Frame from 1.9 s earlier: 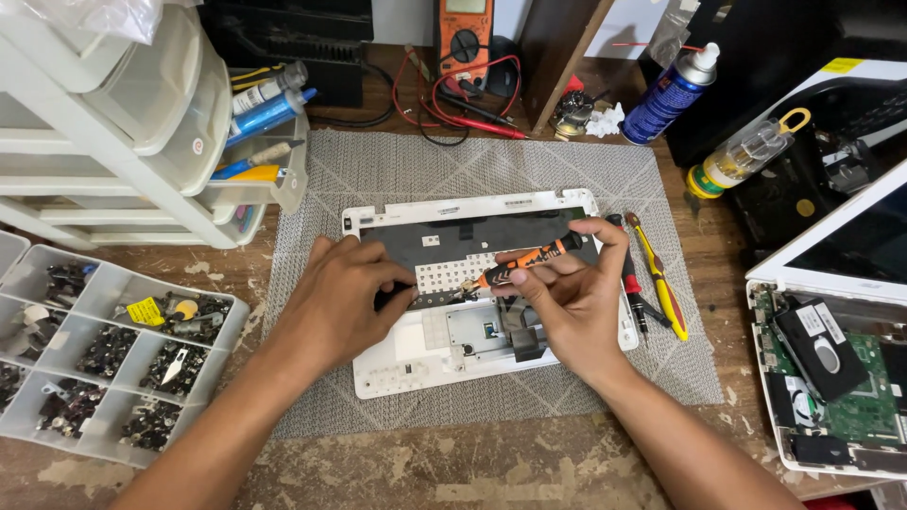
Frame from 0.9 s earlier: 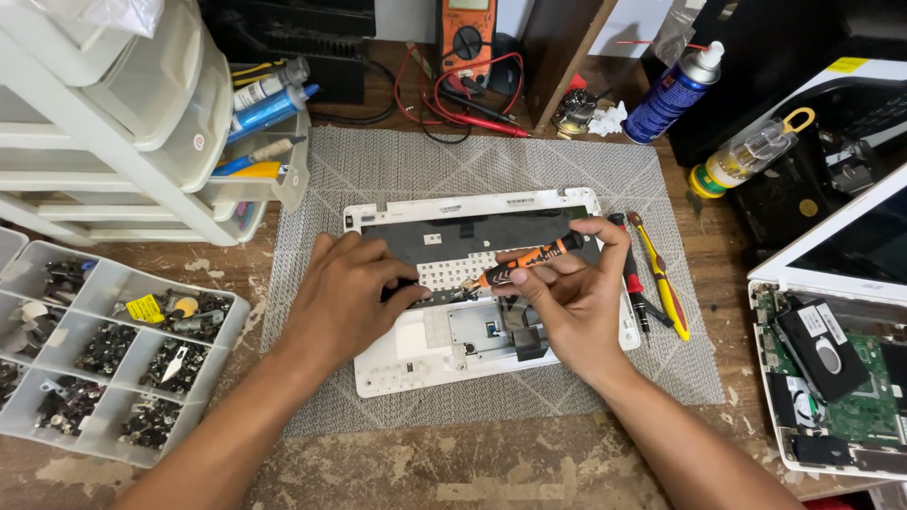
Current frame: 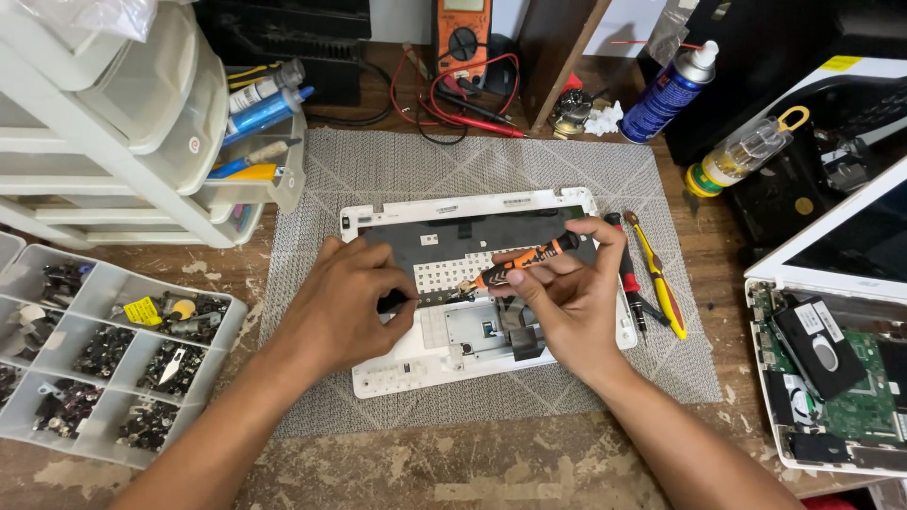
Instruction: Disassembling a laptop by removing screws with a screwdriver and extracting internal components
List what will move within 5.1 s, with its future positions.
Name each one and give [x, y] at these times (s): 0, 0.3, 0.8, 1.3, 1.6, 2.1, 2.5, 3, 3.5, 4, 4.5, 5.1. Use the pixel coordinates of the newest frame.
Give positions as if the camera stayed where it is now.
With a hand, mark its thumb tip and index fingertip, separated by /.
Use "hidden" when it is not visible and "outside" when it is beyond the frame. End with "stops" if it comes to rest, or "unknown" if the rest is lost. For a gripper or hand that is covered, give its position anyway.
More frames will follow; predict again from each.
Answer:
orange and black screwdriver: [524, 261] [524, 261] [523, 260] [523, 260] [523, 260] [524, 261] [522, 260] [523, 260] [524, 260] [525, 260] [588, 250] [539, 306]
left hand: [407, 310]/[407, 304] [404, 309]/[403, 304] [410, 308]/[409, 303] [420, 308]/[421, 299] [422, 307]/[424, 299] [414, 289]/[412, 283] [396, 281]/[402, 277] [398, 293]/[405, 290] [397, 296]/[405, 282] [400, 299]/[409, 281] [461, 349]/[460, 327] [486, 351]/[481, 328]
right hand: [522, 275]/[570, 228] [522, 275]/[568, 229] [521, 275]/[569, 229] [517, 274]/[568, 226] [519, 275]/[567, 228] [519, 275]/[568, 228] [521, 276]/[568, 228] [519, 276]/[566, 229] [520, 276]/[567, 228] [521, 275]/[570, 227] [594, 254]/[584, 188] [553, 351]/[545, 323]

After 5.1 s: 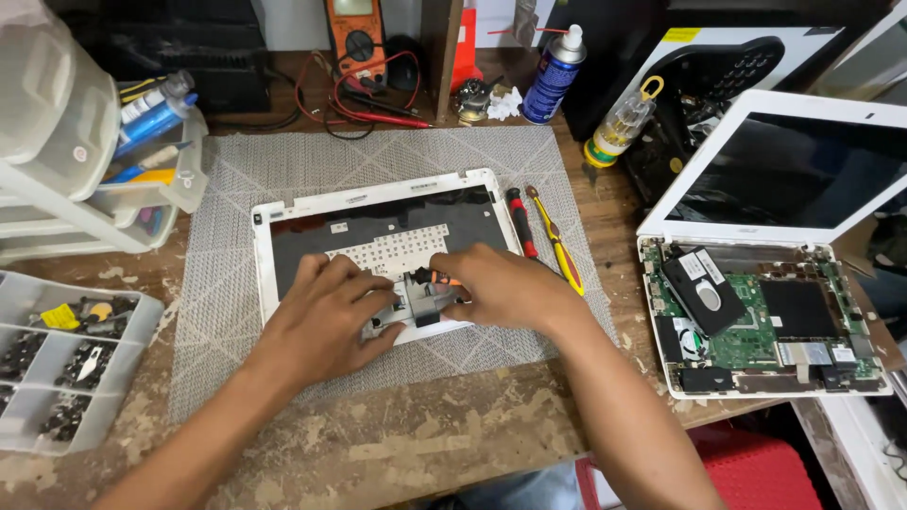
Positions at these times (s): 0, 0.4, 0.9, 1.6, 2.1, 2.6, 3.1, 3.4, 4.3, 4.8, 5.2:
orange and black screwdriver: [438, 278] [431, 279] [443, 274] [418, 310] [416, 304] [423, 294] [445, 292] [440, 300] [432, 281] [447, 254] [534, 201]
white laptop palmrest with keyboard: [391, 258] [387, 252] [387, 257] [382, 275] stops
gray metal bracket plate: [404, 303] [404, 303] [404, 303] [404, 303] [404, 303] [396, 323] [397, 323] [398, 323] [412, 318] [406, 305] [379, 313]
left hand: [398, 325]/[391, 304] [397, 319]/[386, 308] [399, 320]/[391, 301] [394, 347]/[385, 317] [393, 348]/[383, 317] [385, 347]/[387, 319] [383, 348]/[385, 322] [389, 348]/[383, 328] [393, 340]/[386, 326] [384, 322]/[379, 317] [333, 313]/[346, 314]
right hand: [454, 317]/[446, 293] [448, 310]/[438, 286] [443, 308]/[431, 269] [432, 341]/[421, 305] [433, 343]/[424, 303] [433, 329]/[420, 297] [458, 320]/[449, 308] [444, 315]/[430, 304] [412, 297]/[416, 292] [427, 265]/[413, 248] [528, 206]/[530, 186]

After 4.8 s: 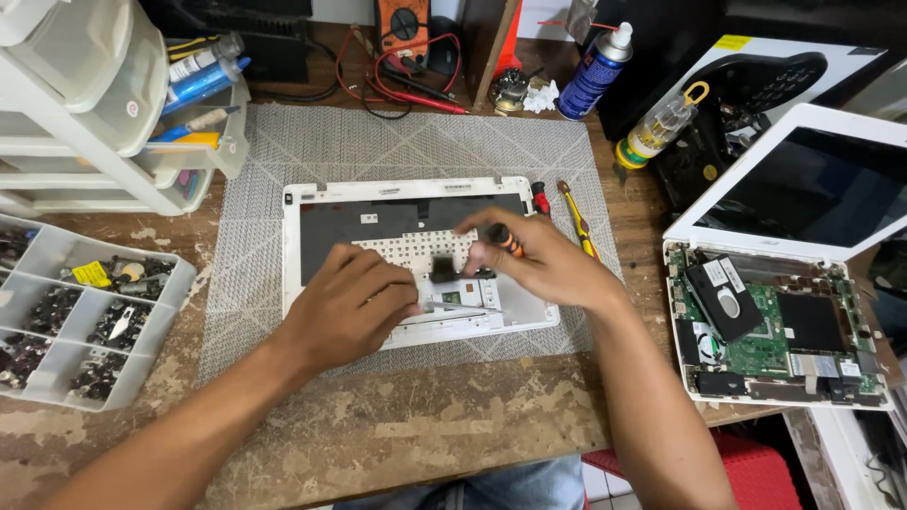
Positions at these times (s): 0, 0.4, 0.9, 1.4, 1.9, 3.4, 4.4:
orange and black screwdriver: [506, 241] [567, 197] [568, 204] [567, 219] stops
gray metal bracket plate: [439, 289] [429, 291] [442, 294] [427, 284] [425, 290] [410, 283] [465, 205]
left hand: [420, 304]/[414, 299] [375, 290]/[385, 292] [399, 279]/[406, 287] [400, 271]/[403, 274] [408, 284]/[407, 283] [401, 277]/[401, 277] [415, 279]/[423, 268]
right hand: [470, 251]/[455, 232] [559, 200]/[562, 181] [558, 205]/[561, 184] [442, 275]/[437, 260] [427, 294]/[424, 270] [435, 285]/[430, 270] [487, 209]/[487, 204]

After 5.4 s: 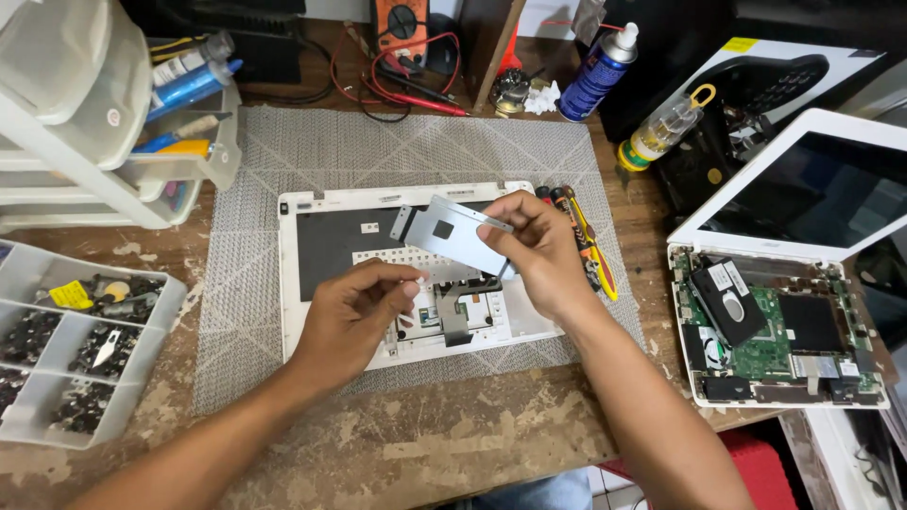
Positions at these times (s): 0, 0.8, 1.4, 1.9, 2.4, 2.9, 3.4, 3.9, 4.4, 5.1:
white laptop palmrest with keyboard: [418, 269] [418, 269] [418, 269] [418, 269] [412, 257] [403, 217] stops
gray metal bracket plate: [455, 235] [455, 228] [455, 224] [460, 219] [461, 215] [454, 235] [413, 279] [416, 274] [407, 298] [405, 303]
left hand: [412, 289]/[421, 280] [413, 295]/[415, 290] [410, 288]/[416, 282] [439, 353]/[455, 290] [432, 335]/[452, 295] [423, 299]/[408, 259] [376, 277]/[422, 290] [436, 329]/[426, 318] [426, 309]/[425, 321] [422, 301]/[427, 329]
right hand: [479, 228]/[481, 216] [477, 228]/[480, 215] [475, 224]/[478, 210] [484, 220]/[487, 206] [487, 215]/[491, 199] [489, 239]/[494, 218] [440, 282]/[441, 290] [443, 271]/[435, 272] [442, 286]/[432, 290] [436, 287]/[425, 291]

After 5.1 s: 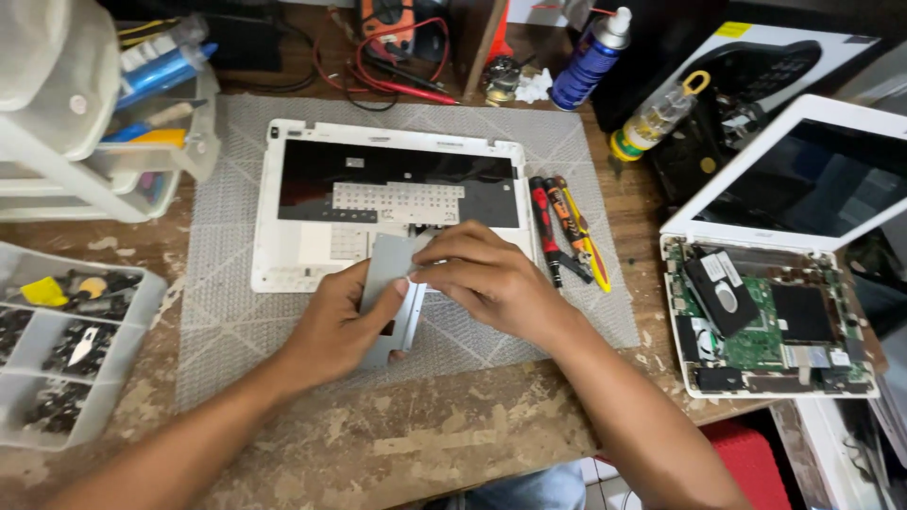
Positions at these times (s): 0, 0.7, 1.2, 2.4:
yellow and red toothbrush: [585, 237] [585, 237] [585, 237] [505, 225]
left hand: [410, 292]/[415, 321] [396, 300]/[409, 302] [410, 317]/[421, 314] [407, 305]/[417, 261]
right hand: [425, 278]/[413, 282] [420, 270]/[416, 267] [439, 256]/[435, 257] [493, 230]/[482, 220]

